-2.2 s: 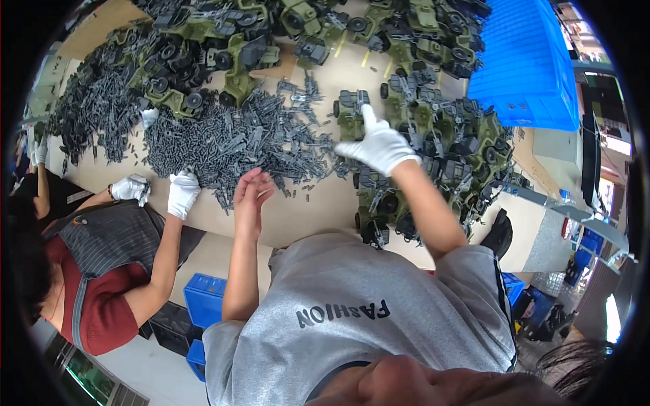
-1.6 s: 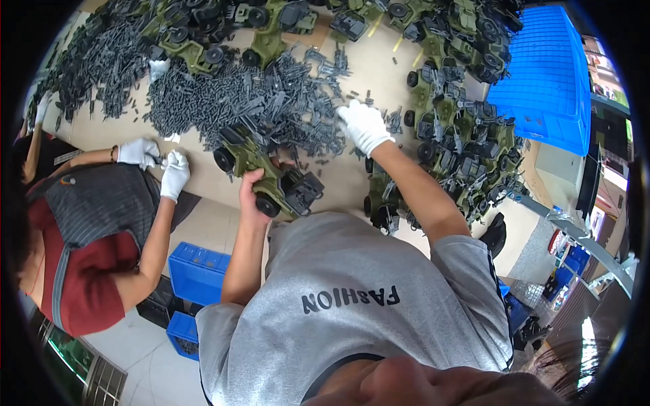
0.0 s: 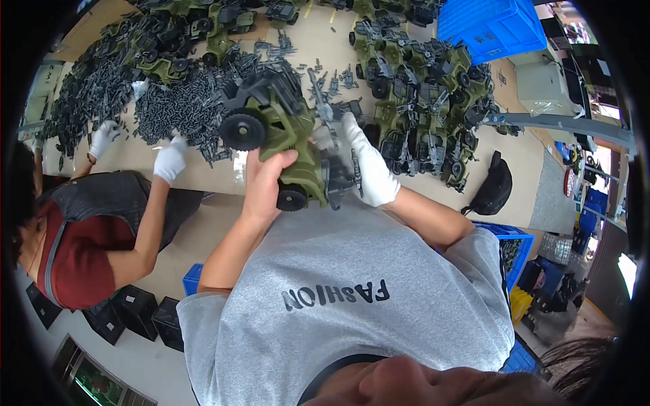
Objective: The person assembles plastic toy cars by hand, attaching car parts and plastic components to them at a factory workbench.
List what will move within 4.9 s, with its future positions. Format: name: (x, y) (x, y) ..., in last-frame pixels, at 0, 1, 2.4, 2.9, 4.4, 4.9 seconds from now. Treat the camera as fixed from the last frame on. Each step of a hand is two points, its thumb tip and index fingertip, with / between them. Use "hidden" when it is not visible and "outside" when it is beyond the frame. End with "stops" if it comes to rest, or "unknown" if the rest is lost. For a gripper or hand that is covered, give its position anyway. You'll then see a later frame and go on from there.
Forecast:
green toy jeep: hidden outside (277, 118) (284, 137) hidden hidden
green toy jeep: (222, 32) (222, 32) (222, 32) (222, 32) (222, 32) (253, 123)
gray plastic toy gun: hidden hidden (345, 140) (310, 129) hidden hidden
left hand: (289, 153)/(298, 131) (345, 72)/(347, 62) (257, 112)/(285, 112) (281, 126)/(287, 120) (228, 110)/(234, 103) (218, 93)/(225, 86)
right hand: (353, 116)/(313, 140) (284, 17)/outside (343, 94)/(312, 119) (333, 144)/(320, 149) (227, 25)/outside (271, 56)/(281, 78)

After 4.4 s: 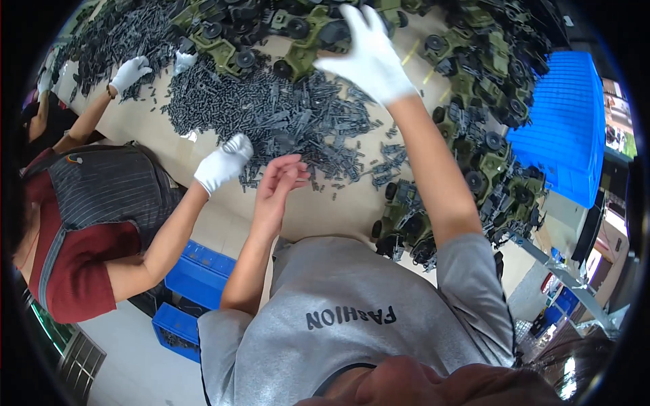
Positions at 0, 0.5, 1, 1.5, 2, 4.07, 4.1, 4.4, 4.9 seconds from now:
green toy jeep: (308, 46) (307, 176) (282, 186) (314, 206) (318, 215) hidden hidden hidden hidden
green toy jeep: hidden hidden hidden hidden hidden (295, 153) (290, 159) (259, 185) (368, 222)
gray plastic toy gun: hidden hidden (385, 85) (397, 265) (387, 270) hidden hidden hidden hidden
left hand: (291, 170)/(298, 157) (291, 156)/(291, 126) (282, 188)/(281, 157) (319, 215)/(336, 206) (329, 233)/(340, 217) (303, 156)/(308, 140) (281, 157)/(294, 141) (249, 183)/(260, 163) (362, 213)/(376, 199)
right hand: (325, 56)/(356, 10) (364, 130)/(358, 147) (385, 91)/(390, 89) (403, 235)/(376, 249) (399, 267)/(368, 250) (396, 123)/(389, 123) (401, 106)/(395, 110) (388, 97)/(395, 97) (453, 246)/(427, 261)

